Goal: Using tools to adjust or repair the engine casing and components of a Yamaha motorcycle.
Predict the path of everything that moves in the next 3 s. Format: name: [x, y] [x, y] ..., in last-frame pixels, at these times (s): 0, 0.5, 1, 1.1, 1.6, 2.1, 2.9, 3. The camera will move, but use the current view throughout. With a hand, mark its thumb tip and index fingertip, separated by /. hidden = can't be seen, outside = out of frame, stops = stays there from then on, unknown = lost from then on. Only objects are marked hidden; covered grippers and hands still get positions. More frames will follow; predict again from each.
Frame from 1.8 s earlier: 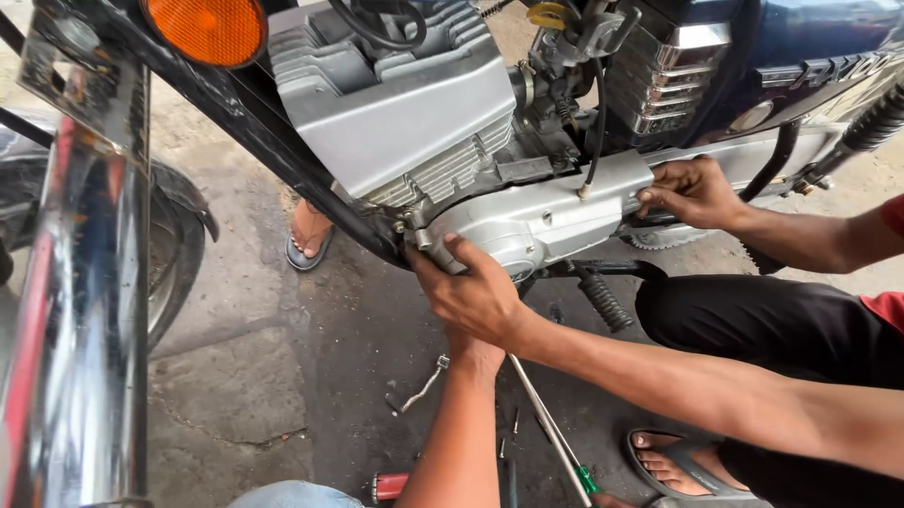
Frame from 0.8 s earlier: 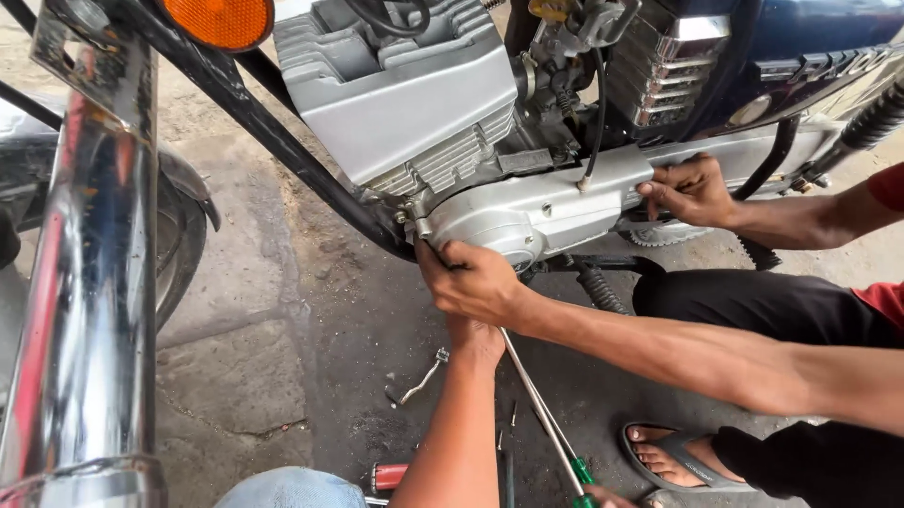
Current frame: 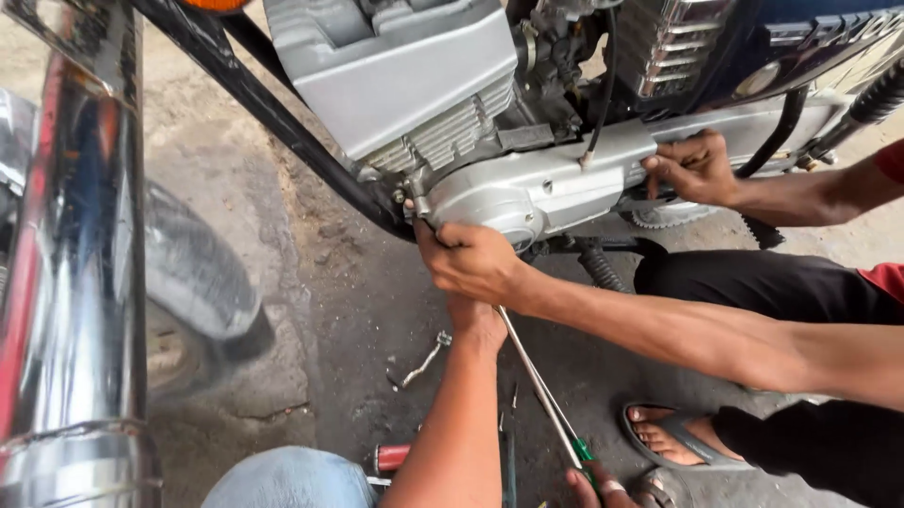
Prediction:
left hand: [456, 251]/[463, 236] [469, 263]/[470, 254] [469, 261]/[472, 256] [467, 262]/[470, 255] [445, 180]/[424, 213] [472, 185]/[430, 210] [427, 187]/[427, 208] [428, 190]/[429, 213]
right hand: [473, 256]/[452, 231] [498, 246]/[456, 265] [561, 254]/[555, 252] [560, 248]/[559, 249] [568, 251]/[570, 244] [571, 270]/[573, 258] [578, 268]/[578, 259] [579, 268]/[579, 260]

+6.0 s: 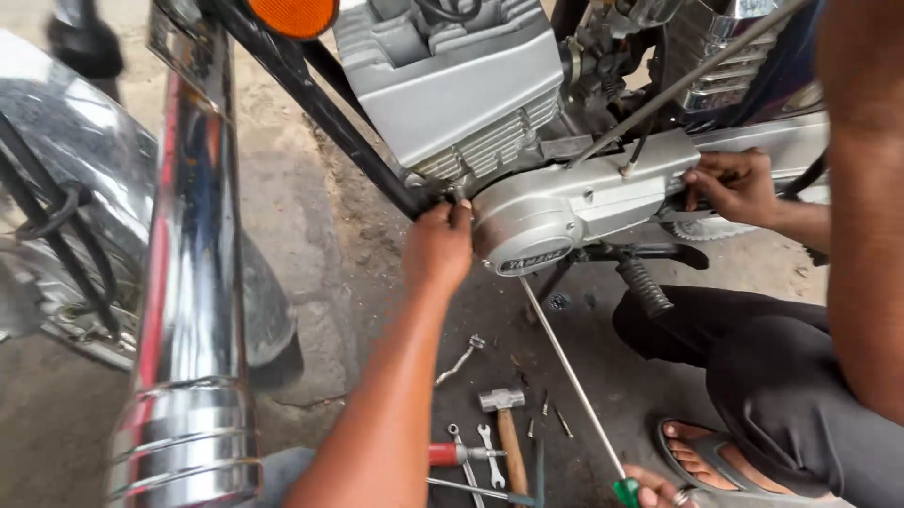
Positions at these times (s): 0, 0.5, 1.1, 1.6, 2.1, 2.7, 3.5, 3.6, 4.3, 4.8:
long green-handled screwdriver: hidden [586, 393] [586, 383] [598, 401] [584, 389] [569, 376] [581, 400] [582, 402] [560, 408] [561, 403]
left hand: [465, 201]/[465, 220] [465, 204]/[454, 205] [467, 216]/[455, 214] stops

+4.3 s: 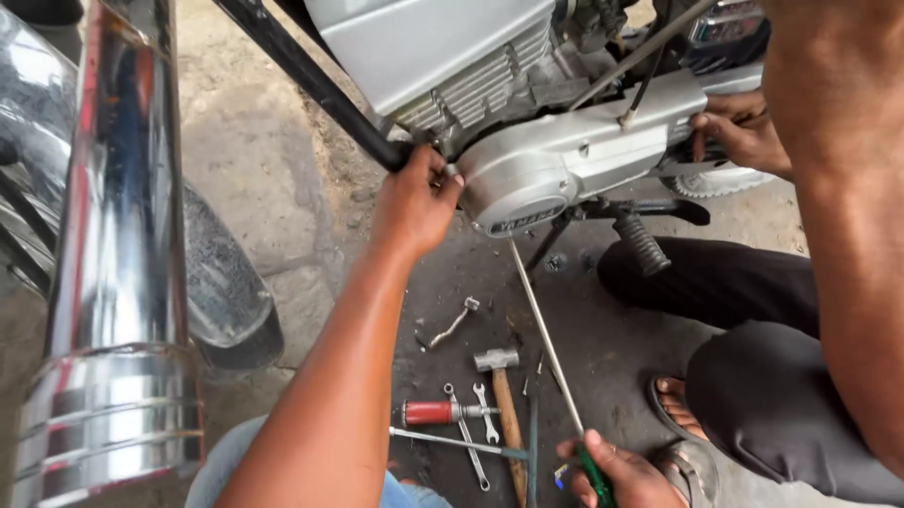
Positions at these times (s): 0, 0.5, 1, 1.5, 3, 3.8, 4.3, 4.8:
long green-handled screwdriver: [555, 367] [556, 361] [562, 358] [565, 357] [583, 351] [565, 356] [582, 349] [600, 341]
left hand: [458, 176]/[439, 169] [455, 172]/[441, 165] [457, 171]/[444, 164] [455, 172]/[443, 162] [457, 179]/[445, 162] [453, 193]/[443, 154] [449, 188]/[448, 154] [451, 178]/[455, 150]
right hand: [591, 439]/[567, 448] [597, 436]/[568, 433] [611, 424]/[575, 429] [616, 429]/[590, 426] [632, 426]/[641, 418] [627, 435]/[610, 435] unknown

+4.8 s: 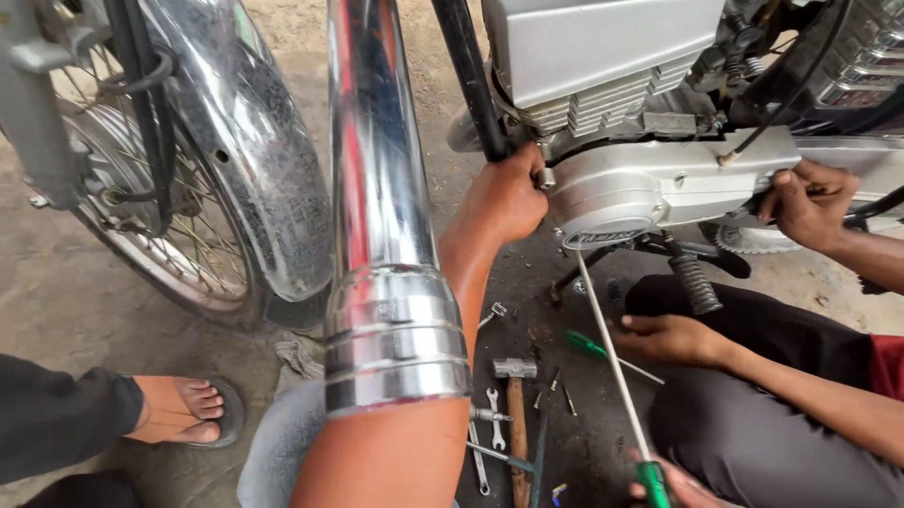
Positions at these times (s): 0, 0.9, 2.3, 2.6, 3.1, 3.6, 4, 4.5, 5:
long green-handled screwdriver: [620, 378] [612, 383] [617, 398] [615, 397] [619, 388] [631, 402] [508, 417] [451, 344] [400, 327]
left hand: [530, 195]/[538, 169] [520, 196]/[526, 175] [530, 202]/[531, 183] [531, 201]/[533, 180] [535, 195]/[536, 177] [543, 208]/[536, 178] [550, 325]/[475, 294] [437, 378]/[436, 353] [397, 334]/[402, 314]
right hand: [671, 466]/[648, 459] [639, 468]/[646, 448] [658, 468]/[653, 469] [639, 459]/[612, 469] [644, 456]/[631, 456] [574, 253]/[561, 257] [588, 226]/[568, 226] [564, 370]/[544, 364] [516, 287]/[505, 287]

